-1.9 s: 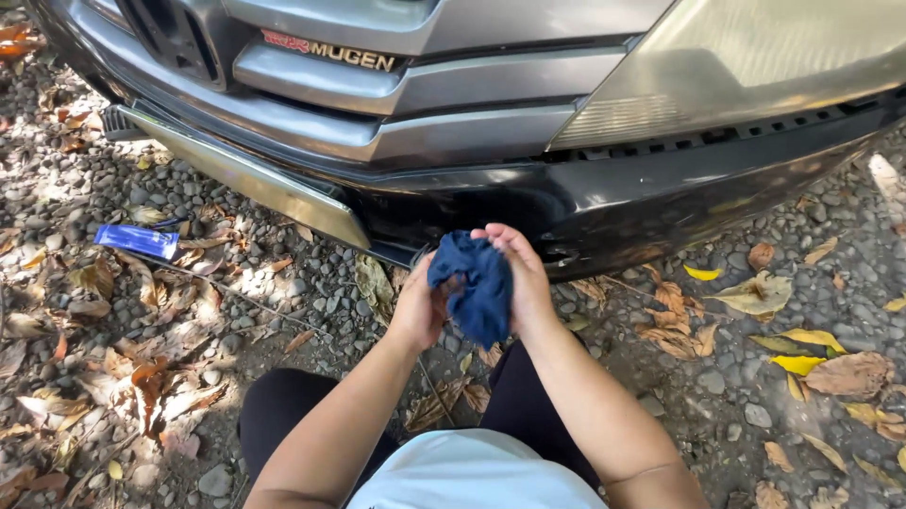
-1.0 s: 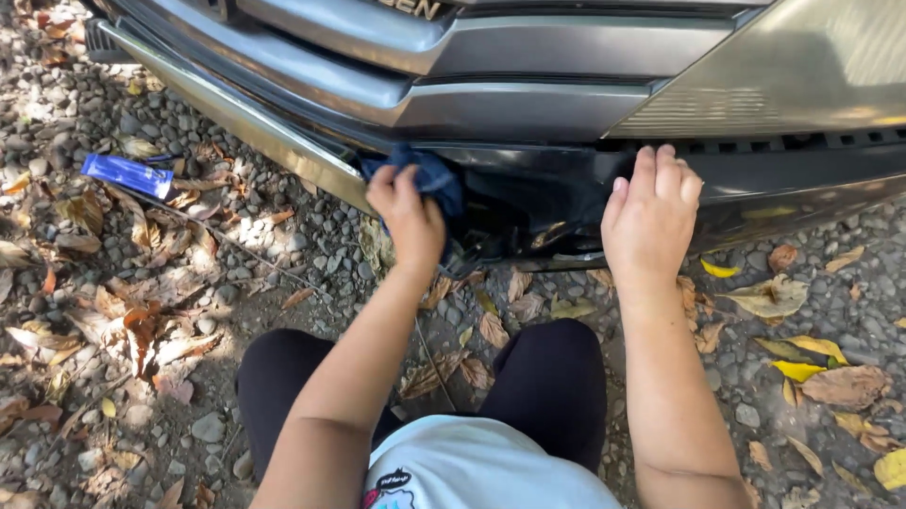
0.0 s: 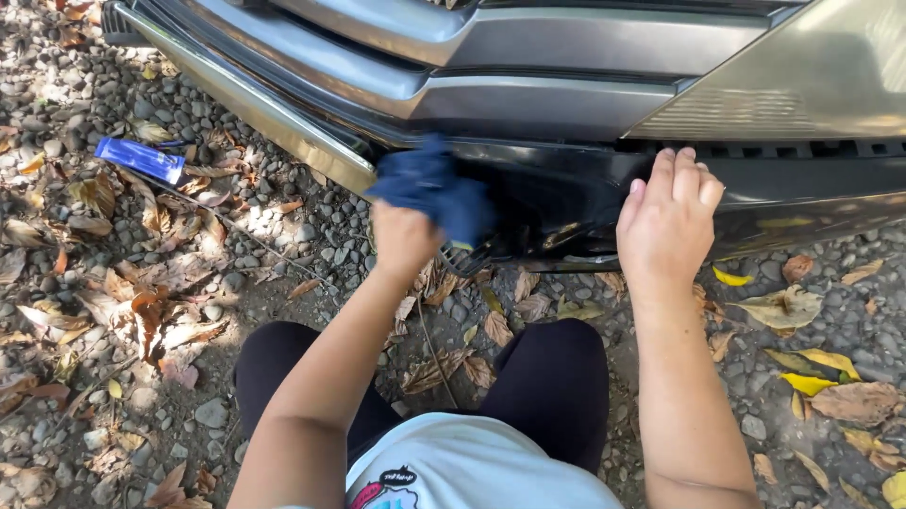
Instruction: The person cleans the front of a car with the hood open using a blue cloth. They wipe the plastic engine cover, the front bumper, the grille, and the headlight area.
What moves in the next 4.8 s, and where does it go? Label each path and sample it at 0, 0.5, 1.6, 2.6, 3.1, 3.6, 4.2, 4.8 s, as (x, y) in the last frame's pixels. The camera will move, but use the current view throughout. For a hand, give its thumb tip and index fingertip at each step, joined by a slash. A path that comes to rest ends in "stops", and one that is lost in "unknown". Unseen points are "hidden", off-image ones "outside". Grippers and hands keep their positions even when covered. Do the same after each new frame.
dark blue cloth: (432, 191) (416, 188) (443, 306) (533, 264) (470, 175) (409, 146) outside (516, 23)
left hand: (483, 221)/(446, 173) (476, 231)/(454, 200) (461, 330)/(451, 317) (546, 290)/(566, 241) (497, 160)/(506, 144) (424, 157)/(431, 116) (588, 35)/outside (557, 76)/(581, 28)
right hand: (639, 180)/(665, 154) (639, 182)/(666, 156) (636, 178)/(662, 153) (639, 177)/(664, 150) (638, 178)/(667, 151) (640, 176)/(668, 149) (646, 175)/(673, 144) (587, 73)/(620, 1)

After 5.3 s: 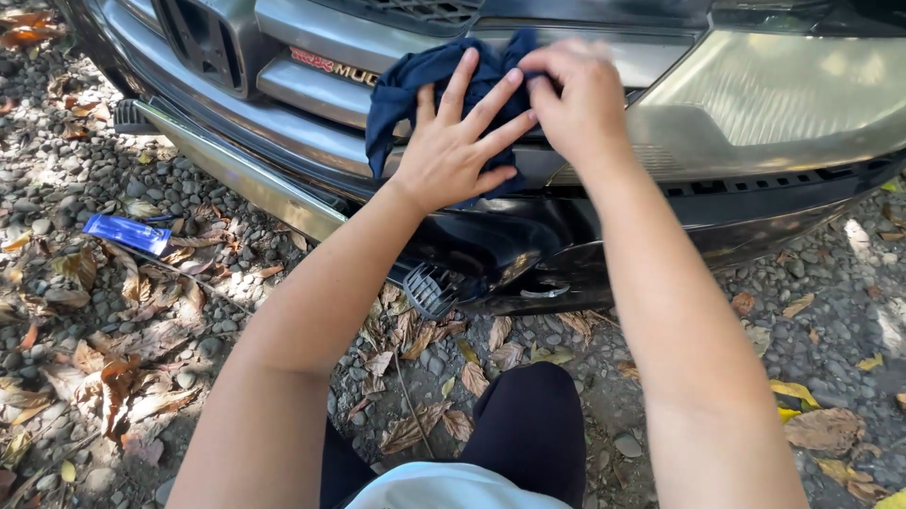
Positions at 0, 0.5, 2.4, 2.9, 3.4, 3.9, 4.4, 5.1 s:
dark blue cloth: (450, 110) (528, 76) (285, 76) (374, 69) (323, 69) (323, 78) (412, 116) (308, 110)
left hand: (517, 173)/(537, 112) (580, 127)/(609, 51) (335, 37)/(337, 21) (415, 47)/(421, 32) (333, 35)/(339, 10) (302, 50)/(292, 8) (415, 129)/(437, 97) (302, 103)/(303, 64)
right hand: (537, 76)/(518, 68) (630, 87)/(641, 31) (622, 91)/(632, 37) (527, 65)/(528, 17) (522, 65)/(523, 17) stops

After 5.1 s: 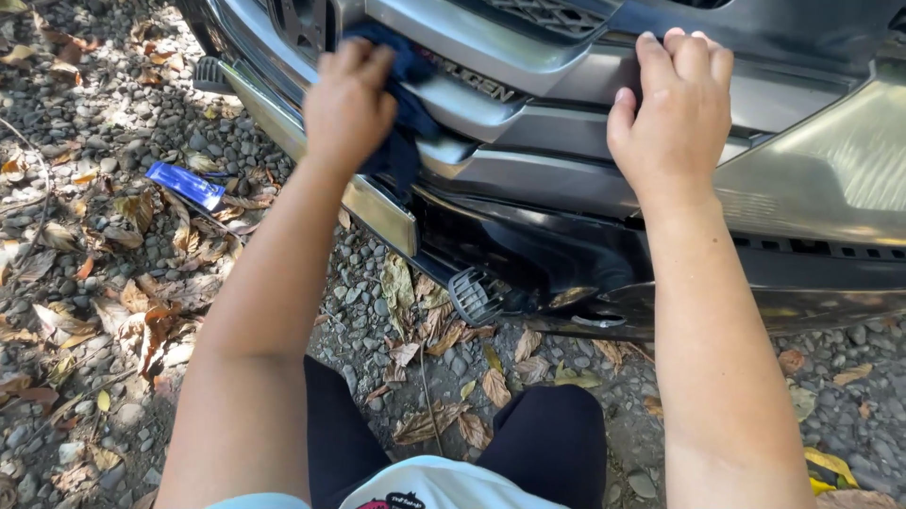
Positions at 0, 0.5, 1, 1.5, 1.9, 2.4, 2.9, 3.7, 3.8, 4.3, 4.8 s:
dark blue cloth: (389, 102) (383, 142) (372, 145) (428, 176) (431, 188) (549, 134) (516, 28) outside outside outside outside
left hand: (385, 93)/(394, 53) (389, 158)/(393, 118) (373, 138)/(378, 97) (422, 189)/(425, 151) (440, 196)/(430, 177) (510, 164)/(508, 133) (431, 124)/(415, 96) (94, 48)/(148, 53) (141, 25)/(187, 33) outside outside
right hand: (627, 90)/(644, 34) (624, 92)/(643, 34) (626, 95)/(646, 36) (629, 100)/(650, 40) (627, 107)/(650, 44) (543, 163)/(595, 108) (436, 3)/outside outside outside outside outside

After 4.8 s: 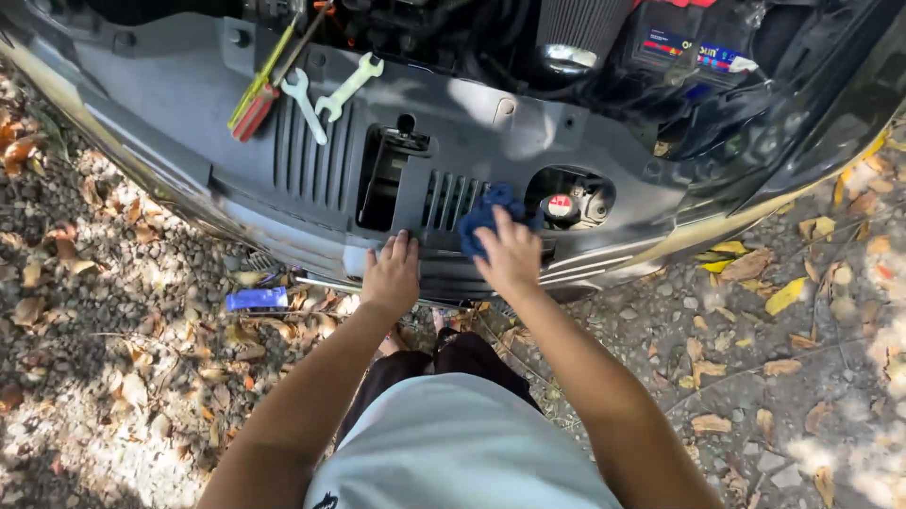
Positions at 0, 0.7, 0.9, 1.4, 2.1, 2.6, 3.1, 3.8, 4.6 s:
dark blue cloth: (495, 219) (445, 242) (444, 233) (381, 244) (335, 235) (249, 178) (249, 182) (251, 211) (303, 238)
left hand: (416, 270)/(413, 239) (402, 363)/(404, 363) (360, 416)/(361, 414) (297, 461)/(303, 451) (195, 434)/(203, 442) (125, 417)/(122, 441) (214, 308)/(232, 296) (193, 180)/(190, 170) (198, 172)/(199, 164)
right hand: (477, 258)/(477, 230) (452, 275)/(441, 252) (460, 261)/(453, 238) (384, 260)/(384, 240) (331, 247)/(329, 227) (241, 206)/(264, 175) (228, 181)/(258, 186) (236, 213)/(233, 187) (290, 241)/(306, 215)

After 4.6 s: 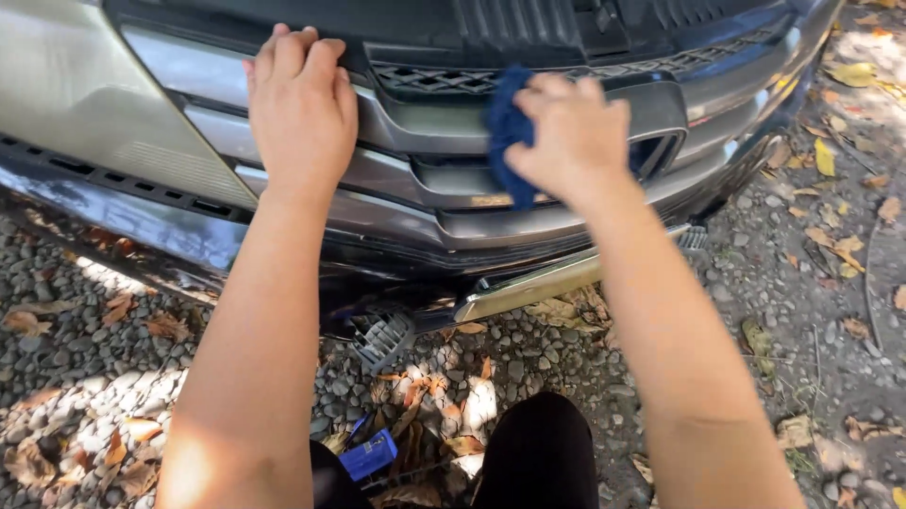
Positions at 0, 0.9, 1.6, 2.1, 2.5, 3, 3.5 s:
dark blue cloth: (531, 134) (557, 128) (520, 196) (474, 219) (516, 218) (524, 223) (512, 224)
right hand: (515, 148)/(519, 95) (511, 134)/(534, 111) (493, 211)/(505, 156) (438, 232)/(456, 164) (484, 222)/(501, 154) (507, 228)/(509, 163) (488, 233)/(506, 164)

